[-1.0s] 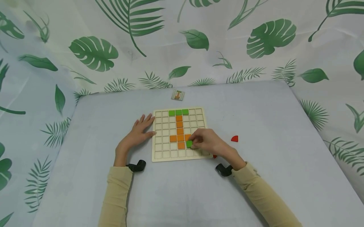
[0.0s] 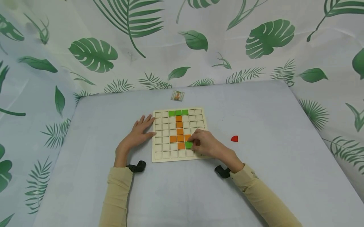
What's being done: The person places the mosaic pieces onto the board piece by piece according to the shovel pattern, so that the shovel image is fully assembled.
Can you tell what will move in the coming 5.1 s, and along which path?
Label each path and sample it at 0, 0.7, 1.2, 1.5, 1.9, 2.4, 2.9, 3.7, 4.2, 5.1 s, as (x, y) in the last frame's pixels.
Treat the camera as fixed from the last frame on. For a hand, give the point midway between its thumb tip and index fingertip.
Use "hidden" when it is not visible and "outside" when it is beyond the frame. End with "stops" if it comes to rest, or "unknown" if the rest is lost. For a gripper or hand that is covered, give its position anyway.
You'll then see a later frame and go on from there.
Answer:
green square tile: (219, 150) (219, 150) (219, 150) (219, 150) (219, 150) (220, 151) (220, 151) (220, 151) (212, 150) (201, 151)
right hand: (197, 145) (197, 146) (203, 146) (210, 148) (221, 149) (226, 151) (225, 152) (225, 149) (220, 149) (208, 150)

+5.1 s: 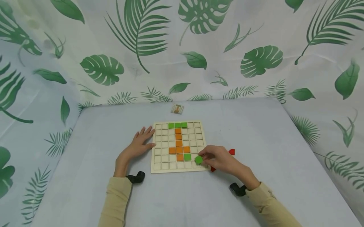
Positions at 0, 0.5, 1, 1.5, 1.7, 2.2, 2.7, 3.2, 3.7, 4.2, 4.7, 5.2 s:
green square tile: (199, 160) (192, 160) (188, 162) (183, 164) (182, 164) stops
right hand: (206, 160) (200, 160) (195, 162) (191, 163) (190, 164) (188, 165) (188, 165) (191, 164) (201, 163) (213, 162) (222, 162) (225, 162)

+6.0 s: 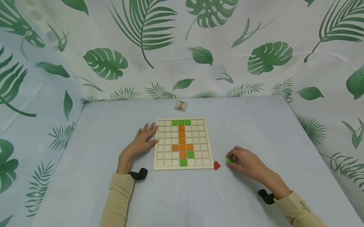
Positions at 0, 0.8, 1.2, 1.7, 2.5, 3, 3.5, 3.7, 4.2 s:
green square tile: (229, 161) (224, 159) (221, 159) (217, 158) (208, 158) (203, 157) (198, 156) (195, 155) (187, 155)
right hand: (233, 163) (229, 159) (229, 159) (225, 159) (216, 157) (209, 157) (205, 157) (202, 157) (194, 157)

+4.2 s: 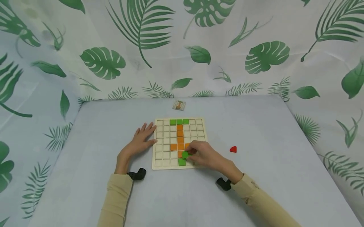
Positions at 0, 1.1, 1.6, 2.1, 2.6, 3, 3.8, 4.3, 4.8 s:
green square tile: (185, 154) (174, 155) stops
right hand: (192, 156) (181, 155) (181, 155) (182, 155) (184, 154) (198, 149) (213, 155) (219, 161) (219, 164)

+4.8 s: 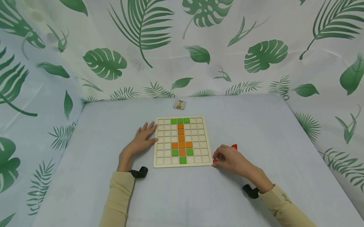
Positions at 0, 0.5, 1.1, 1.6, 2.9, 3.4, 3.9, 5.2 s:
red quarter-circle tile: (216, 161) (216, 160) (214, 155) (209, 153) (189, 151) (183, 151) (178, 154) (175, 158)
right hand: (220, 162) (220, 162) (218, 158) (212, 155) (192, 153) (186, 154) (181, 158) (180, 160)

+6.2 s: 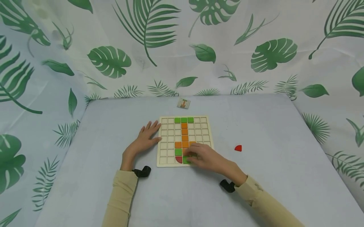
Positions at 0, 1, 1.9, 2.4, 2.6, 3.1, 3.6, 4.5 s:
right hand: (193, 157) (215, 152) (236, 147) (239, 149) (240, 150) (242, 149) stops

